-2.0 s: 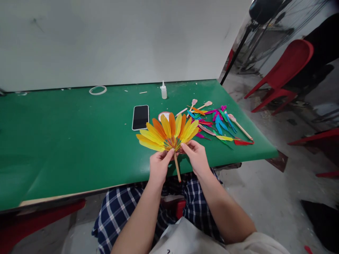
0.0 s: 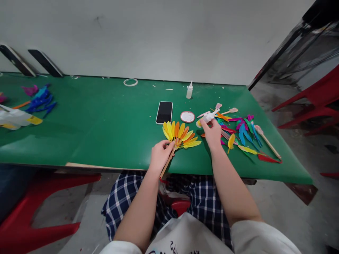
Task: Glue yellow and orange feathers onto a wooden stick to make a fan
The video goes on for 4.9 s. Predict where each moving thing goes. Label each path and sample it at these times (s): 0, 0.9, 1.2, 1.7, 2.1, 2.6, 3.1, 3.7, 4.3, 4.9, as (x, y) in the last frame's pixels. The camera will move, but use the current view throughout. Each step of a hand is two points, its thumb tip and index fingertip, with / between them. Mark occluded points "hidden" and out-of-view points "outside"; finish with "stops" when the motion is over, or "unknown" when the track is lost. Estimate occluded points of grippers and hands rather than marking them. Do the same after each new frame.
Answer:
glue bottle with yellow label: (207, 119) (197, 119) (198, 115) (204, 94) (196, 98) (167, 117) (172, 115) (185, 126) (191, 118) (197, 119)
yellow feather: (166, 133) (168, 120) (150, 101) (159, 104) (158, 106) (141, 107) (145, 111) (149, 110) (153, 109) (150, 110)
left hand: (176, 143)/(176, 145) (170, 133)/(170, 132) (168, 113)/(163, 111) (165, 108)/(167, 109) (166, 110)/(165, 109) (147, 109)/(144, 107) (148, 119)/(151, 111) (157, 124)/(165, 121) (154, 115)/(158, 107) (163, 115)/(164, 110)
right hand: (201, 120)/(203, 118) (199, 121)/(195, 120) (197, 117)/(198, 113) (207, 74)/(206, 85) (193, 88)/(194, 89) (168, 121)/(163, 117) (175, 120)/(169, 117) (186, 130)/(180, 126) (189, 121)/(185, 116) (197, 110)/(193, 109)

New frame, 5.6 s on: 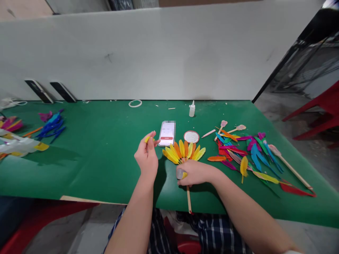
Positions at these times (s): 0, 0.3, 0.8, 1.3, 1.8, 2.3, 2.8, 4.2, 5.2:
glue bottle with yellow label: (181, 174) (183, 173) (212, 139) (203, 141) (193, 151) (231, 132) (224, 133) (208, 133) (209, 135)
yellow feather: (148, 138) (146, 138) (151, 138) (162, 128) (166, 136) (198, 161) (198, 164) (194, 161) (193, 161)
left hand: (152, 139)/(153, 133) (150, 138)/(152, 131) (156, 137)/(156, 130) (166, 128)/(169, 119) (171, 137)/(172, 129) (193, 155)/(207, 150) (197, 160)/(212, 156) (193, 160)/(206, 155) (191, 159)/(203, 155)
right hand: (181, 184)/(182, 183) (181, 184)/(184, 184) (202, 138)/(201, 137) (196, 145)/(195, 144) (191, 159)/(190, 156) (244, 120)/(224, 127) (236, 120)/(226, 125) (209, 128)/(208, 125) (221, 122)/(201, 123)

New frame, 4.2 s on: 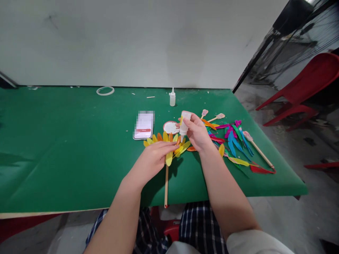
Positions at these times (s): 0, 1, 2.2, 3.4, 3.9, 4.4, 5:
glue bottle with yellow label: (184, 123) (185, 126) (185, 127) (212, 124) (209, 124) stops
yellow feather: (170, 155) (169, 154) (168, 153) (187, 180) stops
left hand: (169, 153)/(182, 147) (167, 152)/(180, 147) (164, 153)/(178, 146) (189, 175)/(207, 171) (187, 176)/(203, 170) stops
right hand: (184, 118)/(185, 114) (197, 110)/(177, 113) (178, 131)/(172, 119) (232, 107)/(206, 122) (225, 106)/(194, 111) (228, 107)/(203, 122) (222, 107)/(203, 123)

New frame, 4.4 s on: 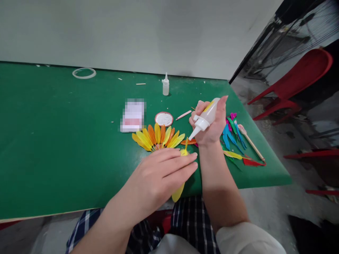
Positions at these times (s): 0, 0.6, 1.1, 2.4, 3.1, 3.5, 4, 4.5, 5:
yellow feather: (180, 179) (180, 179) (179, 179) (178, 180) (178, 179) (178, 179) (174, 188) (171, 183) (171, 178)
left hand: (182, 174)/(199, 167) (183, 172)/(198, 166) (182, 173)/(198, 166) (183, 177)/(199, 168) (179, 175)/(198, 168) (179, 176)/(197, 166) (178, 185)/(197, 178) (175, 182)/(194, 177) (174, 175)/(191, 170)
right hand: (231, 95)/(201, 112) (224, 96)/(201, 114) (226, 96)/(200, 114) (229, 97)/(206, 112) (237, 97)/(205, 114) (229, 96)/(203, 114) (217, 97)/(202, 108) (231, 94)/(204, 108) (218, 96)/(196, 106)

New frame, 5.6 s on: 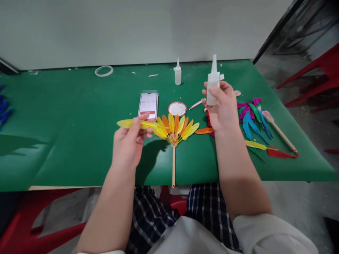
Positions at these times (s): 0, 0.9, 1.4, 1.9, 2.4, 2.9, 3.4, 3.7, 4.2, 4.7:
glue bottle with yellow label: (213, 86) (196, 99) (195, 103) (197, 104) (195, 107) stops
yellow feather: (136, 124) (153, 138) (154, 137) (155, 136) (155, 136) (156, 137) stops
left hand: (141, 120)/(149, 117) (158, 136)/(143, 120) (159, 136)/(146, 119) (160, 136)/(147, 119) (160, 136)/(148, 119) (160, 136)/(149, 120) (157, 138)/(146, 118) (155, 134)/(145, 117) (150, 130)/(142, 114) (154, 134)/(143, 118)
right hand: (214, 83)/(214, 80) (190, 105)/(196, 94) (190, 110)/(194, 99) (190, 110)/(195, 98) (182, 143)/(173, 138) (179, 153)/(171, 149) stops

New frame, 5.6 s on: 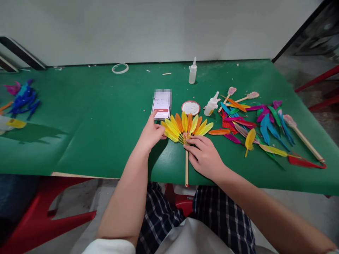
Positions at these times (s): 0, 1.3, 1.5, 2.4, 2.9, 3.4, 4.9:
left hand: (165, 129)/(157, 111) (168, 130)/(158, 113) (170, 131)/(160, 113) (170, 134)/(161, 114) (170, 131)/(159, 114) stops

